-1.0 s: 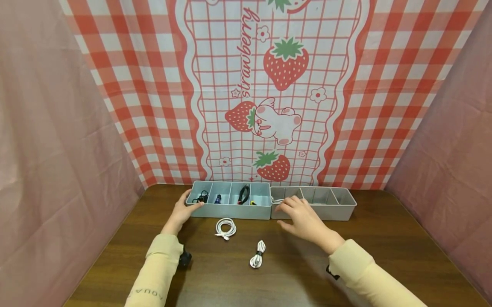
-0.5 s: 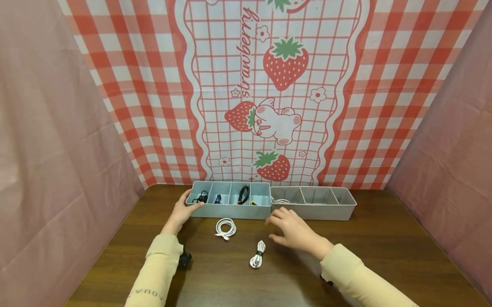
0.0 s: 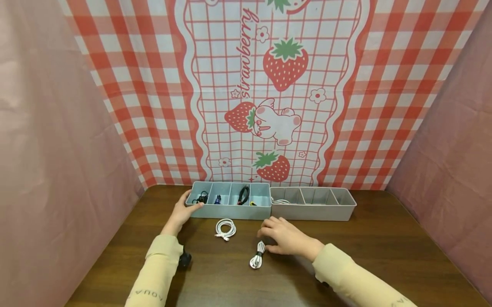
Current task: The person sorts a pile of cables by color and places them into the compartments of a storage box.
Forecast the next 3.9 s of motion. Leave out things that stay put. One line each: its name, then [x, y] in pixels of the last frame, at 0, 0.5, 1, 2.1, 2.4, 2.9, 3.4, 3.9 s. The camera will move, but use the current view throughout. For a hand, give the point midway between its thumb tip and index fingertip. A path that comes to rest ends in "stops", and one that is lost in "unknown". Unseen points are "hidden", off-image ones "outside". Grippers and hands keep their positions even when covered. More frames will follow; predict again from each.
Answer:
white cable bundle with black tie: [258, 255] [258, 255] [258, 255] [276, 245] [283, 241] [293, 232] [300, 224] [303, 219]
right hand: [266, 241] [264, 246] [267, 248] [282, 240] [288, 235] [298, 225] [305, 218] [309, 213]

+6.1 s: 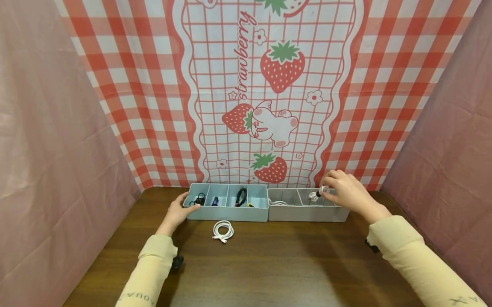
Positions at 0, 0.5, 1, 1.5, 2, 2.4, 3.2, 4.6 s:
white cable bundle with black tie: [317, 194] [321, 197] [324, 199] [328, 202] stops
right hand: [324, 191] [327, 194] [329, 196] [332, 199] [334, 202] [333, 201] [325, 198] [297, 195]

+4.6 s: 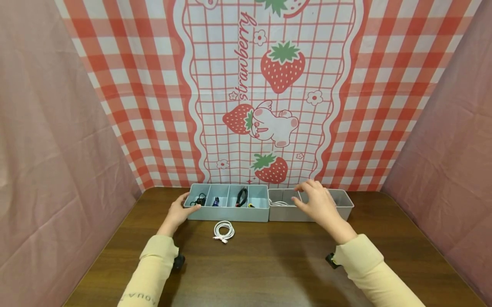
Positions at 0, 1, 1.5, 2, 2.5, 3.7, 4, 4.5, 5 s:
coiled white cable: [224, 231] [224, 231] [224, 231] [224, 231] [224, 231] [224, 231] [225, 233] [232, 233] [238, 228]
right hand: [297, 195] [269, 197] [258, 202] [250, 209] [244, 216] [236, 228] [238, 229] [243, 226] [248, 221]

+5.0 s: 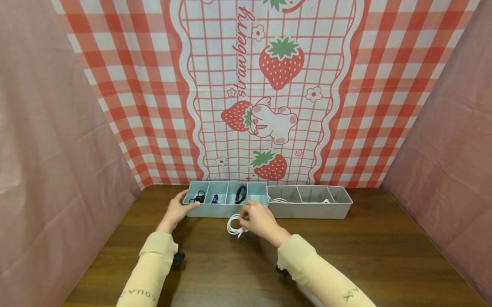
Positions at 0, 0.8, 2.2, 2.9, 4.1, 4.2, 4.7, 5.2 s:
coiled white cable: [237, 225] [250, 216] [276, 196] [292, 187] [331, 172] [333, 172] [340, 172] [342, 173]
right hand: [247, 218] [260, 209] [286, 190] [302, 180] [343, 166] [346, 166] [351, 167] [355, 168]

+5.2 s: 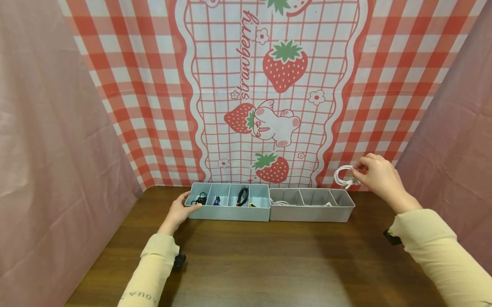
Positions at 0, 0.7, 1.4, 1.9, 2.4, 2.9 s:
coiled white cable: [345, 177] [346, 184] [345, 192] [343, 194] [341, 198] [340, 199]
right hand: [357, 171] [356, 179] [355, 186] [353, 190] [351, 194] [346, 197]

